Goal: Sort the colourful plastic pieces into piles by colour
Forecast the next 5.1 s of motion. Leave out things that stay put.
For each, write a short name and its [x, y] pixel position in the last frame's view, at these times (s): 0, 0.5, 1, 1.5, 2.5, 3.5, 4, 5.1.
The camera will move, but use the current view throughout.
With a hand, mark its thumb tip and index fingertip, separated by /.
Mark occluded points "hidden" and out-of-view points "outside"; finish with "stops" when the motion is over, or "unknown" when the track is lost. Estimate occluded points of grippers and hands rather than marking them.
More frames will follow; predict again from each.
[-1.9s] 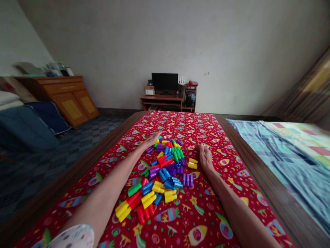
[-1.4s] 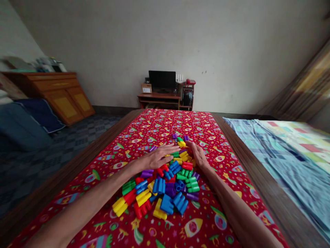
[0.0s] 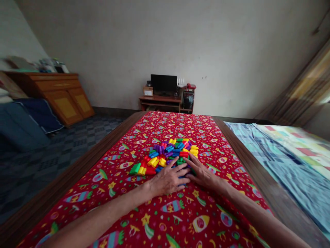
yellow plastic piece: hidden hidden hidden [180, 135] hidden [216, 136] stops
yellow plastic piece: hidden hidden hidden hidden [187, 142] [187, 142] [188, 141] [217, 139]
left hand: [185, 188]/[190, 182] [142, 156]/[145, 148] [160, 139]/[162, 140] [166, 138]/[169, 133] [168, 146]/[172, 144] [166, 146]/[168, 148] stops
right hand: [188, 176]/[183, 160] [187, 147]/[184, 144] [184, 139]/[183, 138] [179, 142]/[176, 137] unknown

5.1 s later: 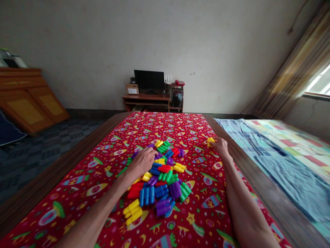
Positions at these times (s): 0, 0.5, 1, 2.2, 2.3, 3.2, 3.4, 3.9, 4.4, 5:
yellow plastic piece: [211, 143] [207, 143] [205, 143] [205, 143] [205, 143] hidden hidden hidden hidden hidden
yellow plastic piece: [159, 144] [159, 144] [165, 147] [209, 142] [209, 142] hidden hidden hidden hidden hidden
yellow plastic piece: [179, 167] [179, 167] [179, 167] [176, 165] [179, 162] [205, 139] [207, 141] hidden hidden hidden
yellow plastic piece: [160, 161] [160, 161] [160, 161] [158, 159] [158, 160] [166, 151] [166, 148] [207, 137] [204, 139] hidden
yellow plastic piece: [147, 177] [147, 177] [147, 177] [147, 177] [147, 177] [147, 177] [147, 177] [147, 177] [144, 177] [161, 145]
left hand: [152, 155]/[157, 157] [154, 144]/[158, 142] [161, 146]/[162, 144] [160, 160]/[160, 158] [159, 163]/[159, 159] [167, 152]/[166, 152] [166, 151]/[166, 145] [160, 153]/[163, 148] [142, 181]/[148, 172] [151, 158]/[153, 153]
right hand: [211, 142]/[213, 139] [209, 135]/[207, 132] [166, 152]/[160, 145] [175, 174]/[173, 168] unknown

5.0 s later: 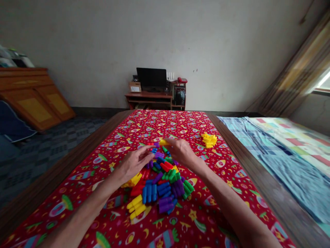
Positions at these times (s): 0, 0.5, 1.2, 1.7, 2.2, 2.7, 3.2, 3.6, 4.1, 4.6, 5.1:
yellow plastic piece: [164, 143] [211, 140] hidden hidden hidden hidden hidden hidden hidden hidden hidden
yellow plastic piece: [136, 179] [136, 176] [154, 155] [219, 128] [214, 138] [215, 140] hidden hidden hidden hidden hidden
yellow plastic piece: hidden hidden hidden hidden hidden hidden [153, 163] [155, 160] [161, 145] [172, 131] [213, 136]
left hand: [154, 155]/[155, 150] [132, 179]/[138, 166] [156, 158]/[153, 152] [132, 170]/[132, 165] unknown
right hand: [168, 146]/[166, 143] [216, 140]/[218, 144] [162, 155]/[158, 152] [219, 131]/[217, 129] [216, 131]/[214, 134] [164, 155]/[162, 158] [163, 167]/[163, 167] [156, 166]/[153, 162] [163, 145]/[162, 146] [175, 133]/[175, 134] [212, 136]/[211, 133]

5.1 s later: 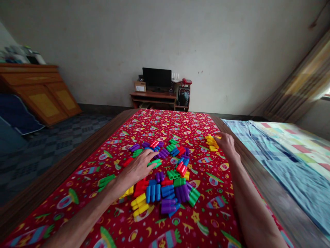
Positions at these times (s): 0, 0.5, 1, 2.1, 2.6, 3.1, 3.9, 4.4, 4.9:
yellow plastic piece: [218, 138] [230, 145] [230, 145] [225, 146] [227, 147] stops
blue plastic piece: hidden hidden hidden [175, 152] [174, 151] [191, 140] [196, 137] stops
blue plastic piece: hidden hidden hidden hidden hidden [175, 152] [175, 150] [186, 143] [196, 137]
blue plastic piece: hidden hidden [135, 165] [135, 165] [135, 165] [135, 165] [135, 165] [135, 165] [143, 158]
left hand: [156, 162]/[159, 155] [161, 170]/[166, 166] [166, 165]/[167, 159] [160, 156]/[159, 150] [160, 157]/[159, 158] [164, 166]/[166, 162] [161, 164]/[165, 166] [161, 164]/[164, 167] [144, 156]/[147, 154]
right hand: [216, 138]/[215, 135] [178, 173]/[167, 166] [163, 149]/[157, 145] [223, 139]/[224, 141] [174, 151]/[174, 155] [194, 141]/[192, 142] [176, 150]/[173, 152] [186, 141]/[183, 144] [194, 142]/[192, 139]

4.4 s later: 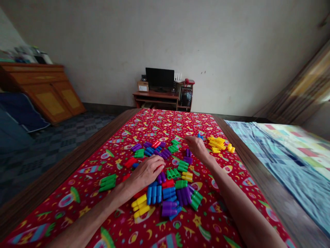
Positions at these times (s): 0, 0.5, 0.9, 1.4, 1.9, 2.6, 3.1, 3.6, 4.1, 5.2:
blue plastic piece: [189, 144] [198, 138] [198, 138] [197, 139] hidden hidden hidden hidden hidden hidden
blue plastic piece: [136, 165] [144, 159] [151, 152] [159, 153] [192, 140] stops
blue plastic piece: [147, 145] [147, 145] hidden hidden hidden [147, 144] [160, 151] [197, 136] [196, 138] [194, 139]
blue plastic piece: [149, 152] [149, 152] [149, 152] [149, 152] [149, 152] [149, 152] [149, 152] [149, 152] [156, 151] [157, 153]
left hand: [163, 165]/[166, 168] [145, 156]/[149, 154] [158, 154]/[160, 143] [158, 153]/[158, 154] [144, 155]/[146, 153] [149, 157]/[149, 153] [158, 154]/[155, 153] [154, 153]/[159, 147] [157, 154]/[158, 151] [156, 154]/[159, 151]
right hand: [188, 142]/[185, 145] [196, 143]/[194, 140] [177, 146]/[175, 138] [165, 160]/[162, 156] [194, 141]/[194, 141] [182, 148]/[181, 152] [164, 158]/[159, 151] [200, 139]/[197, 138] [198, 140]/[198, 134] [229, 147]/[230, 146]

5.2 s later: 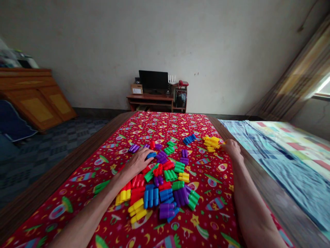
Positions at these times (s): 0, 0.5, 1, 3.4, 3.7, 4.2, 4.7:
blue plastic piece: [152, 156] [151, 155] [152, 155] [152, 156] [151, 156] [156, 152] [190, 136]
left hand: [152, 157]/[155, 154] [152, 157]/[155, 154] [152, 157]/[155, 154] [152, 157]/[155, 154] [152, 157]/[155, 154] [158, 154]/[155, 141] [154, 156]/[158, 156]
right hand: [223, 145]/[224, 144] [223, 146]/[221, 147] [221, 143]/[220, 142] [221, 148]/[220, 145] [222, 146]/[223, 146] [164, 157]/[159, 153] [190, 137]/[189, 142]

